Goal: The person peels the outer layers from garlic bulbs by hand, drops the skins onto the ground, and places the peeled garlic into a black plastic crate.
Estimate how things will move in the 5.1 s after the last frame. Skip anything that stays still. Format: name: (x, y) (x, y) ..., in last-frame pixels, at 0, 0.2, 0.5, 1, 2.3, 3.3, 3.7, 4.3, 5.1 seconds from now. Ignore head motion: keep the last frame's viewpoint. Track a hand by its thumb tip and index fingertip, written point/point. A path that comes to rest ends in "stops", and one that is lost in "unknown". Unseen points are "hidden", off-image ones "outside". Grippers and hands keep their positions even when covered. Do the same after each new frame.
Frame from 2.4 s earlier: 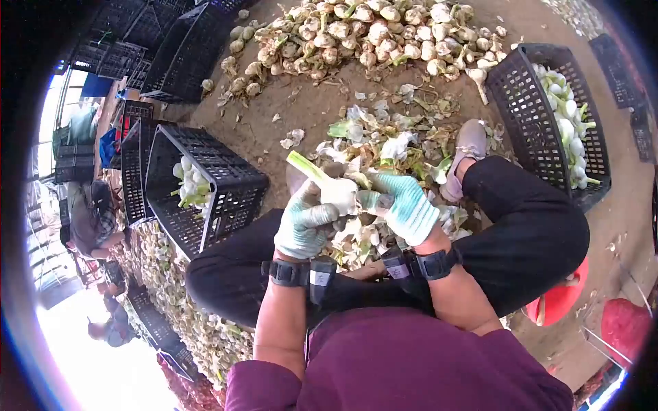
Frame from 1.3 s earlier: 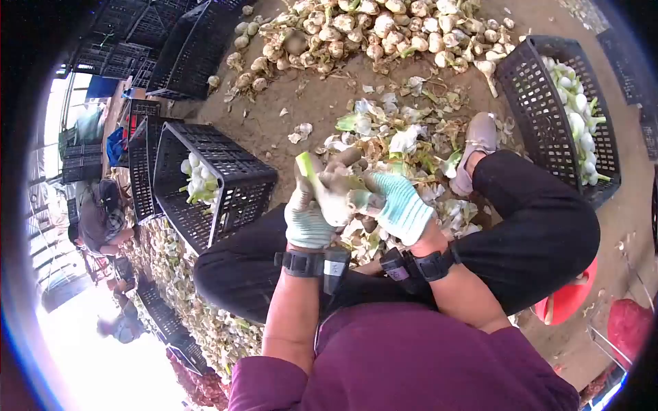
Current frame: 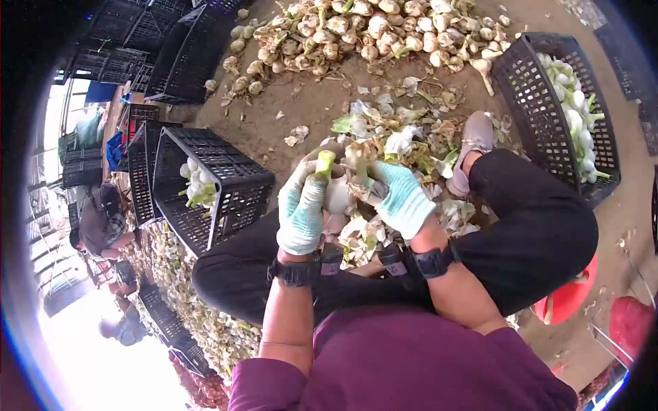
large garlic bulb with green stalk: (336, 193) (339, 193) (331, 191) (333, 205) (326, 198) (338, 199) (337, 200) (338, 192) (326, 182)
small metal peeling knife: (370, 188) (373, 191) (378, 186) (366, 203) (366, 205) (373, 192) (377, 195) hidden hidden
left hand: (316, 170)/(332, 155) (322, 170)/(336, 152) (300, 167)/(325, 160) (297, 169)/(333, 167) (299, 165)/(324, 165) (307, 161)/(344, 157) (302, 165)/(337, 157) (300, 156)/(330, 161) (287, 154)/(318, 151)
right hand: (356, 186)/(358, 162) (358, 194)/(356, 176) (364, 189)/(361, 170) (366, 201)/(361, 177) (352, 196)/(358, 186) (352, 197)/(355, 179) (365, 199)/(358, 183) (356, 185)/(356, 176) (370, 194)/(364, 184)

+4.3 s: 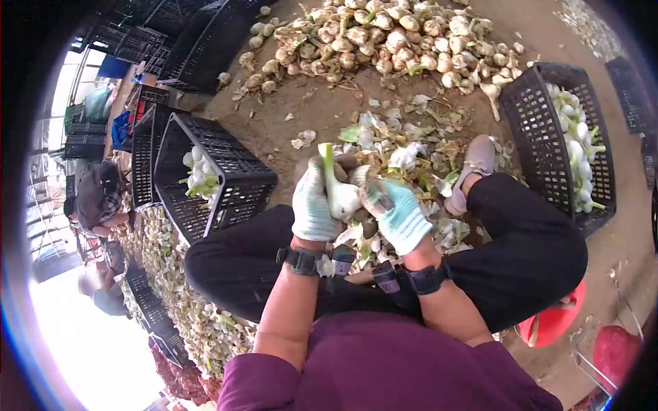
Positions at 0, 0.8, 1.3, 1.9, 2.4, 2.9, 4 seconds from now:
large garlic bulb with green stalk: (343, 198) (332, 187) (343, 173) (386, 173) (371, 163) (358, 139) hidden
left hand: (311, 159)/(339, 168) (297, 156)/(328, 157) (312, 149)/(340, 151) (382, 159)/(380, 153) (353, 145)/(368, 142) (344, 116)/(363, 119) (367, 73)/(357, 62)
right hand: (362, 194)/(362, 185) (373, 204)/(368, 193) (376, 196)/(367, 185) (408, 142)/(393, 157) (410, 141)/(399, 150) (398, 161)/(395, 151) (403, 149)/(403, 142)

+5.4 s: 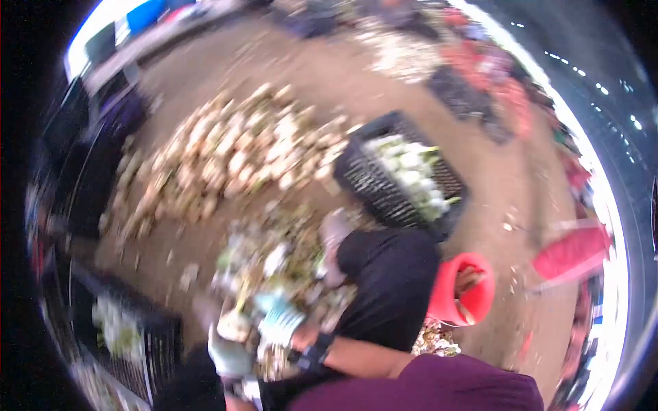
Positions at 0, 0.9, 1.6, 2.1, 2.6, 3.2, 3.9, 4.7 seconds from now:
garlic bulb with green stalk: (234, 325) (229, 344) (223, 385) (236, 383) (220, 396) (95, 356) hidden hidden
left hand: (210, 317)/(233, 301) (222, 358)/(223, 325) (233, 390)/(217, 350) outside/(239, 388) (211, 405)/(200, 380) (94, 372)/(90, 349) (203, 122)/(205, 128) (336, 132)/(334, 127)
right hand: (254, 318)/(255, 304) (262, 307)/(261, 297) (245, 356)/(237, 340) (249, 363)/(244, 361) (238, 376)/(227, 365) (333, 346)/(322, 334) (328, 163)/(331, 160) (339, 133)/(347, 139)

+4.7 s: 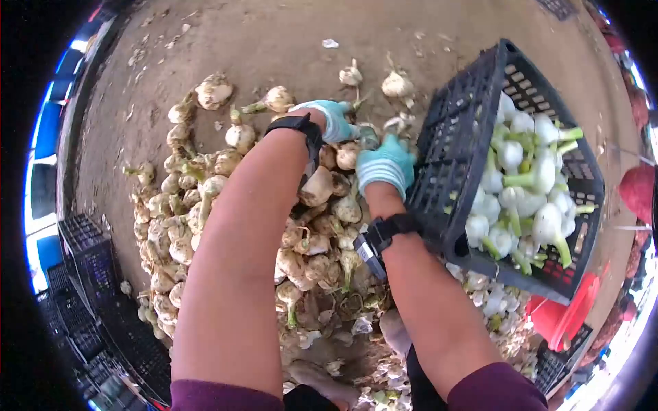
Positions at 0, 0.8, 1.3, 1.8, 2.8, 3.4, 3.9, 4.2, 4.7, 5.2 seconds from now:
small unpeeled garlic bulb: (351, 75) (351, 75) (337, 84) (321, 94) hidden hidden hidden hidden hidden hidden
left hand: (356, 130)/(343, 107) (285, 288)/(280, 269) (271, 345)/(266, 325) (266, 345)/(258, 321) unknown
right hand: (367, 138)/(390, 134) (294, 292)/(299, 277) (263, 78)/(290, 73) (320, 95)/(340, 82) unknown

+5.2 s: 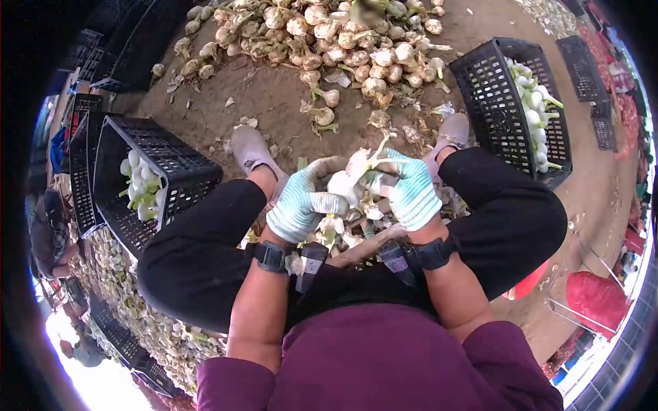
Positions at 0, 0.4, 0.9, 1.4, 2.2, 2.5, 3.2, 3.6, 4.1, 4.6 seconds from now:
garlic bulb with thin stalk: (343, 186) (328, 180) (327, 187) (322, 178) (322, 183) (321, 178) (287, 193) (312, 200) (335, 196) (420, 119)
small metal peeling knife: hidden hidden (365, 177) (373, 170) (358, 190) (358, 177) hidden hidden hidden hidden
left hand: (346, 205)/(346, 164) (334, 199)/(331, 157) (321, 202)/(330, 166) (329, 197)/(320, 155) (324, 204)/(317, 160) (306, 179)/(311, 159) (253, 168)/(282, 177) (325, 196)/(321, 204) (349, 201)/(342, 207) (334, 125)/(334, 123)
right hand: (366, 177)/(364, 168) (349, 180)/(348, 156) (343, 169)/(342, 159) (364, 160)/(359, 148) (352, 179)/(353, 167) (355, 173)/(356, 166) (359, 179)/(359, 169) (354, 184)/(339, 156) (365, 171)/(360, 163) (436, 127)/(426, 114)

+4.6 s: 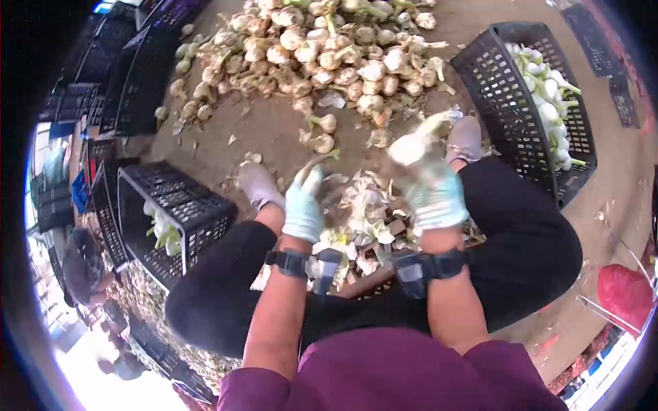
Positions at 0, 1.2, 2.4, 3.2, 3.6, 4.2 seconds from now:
small garlic bulb with short stem: (323, 144) (333, 219) (326, 215) (333, 217) (328, 209) (331, 220)
left hand: (317, 171)/(322, 162) (333, 250)/(325, 214) (316, 252)/(311, 212) (325, 252)/(319, 213) (324, 232)/(315, 204) (326, 253)/(317, 206)
right hand: (426, 158)/(416, 140) (336, 232)/(335, 224) (358, 219)/(351, 195) (342, 233)/(334, 212) (342, 226)/(335, 219) (336, 236)/(333, 215)

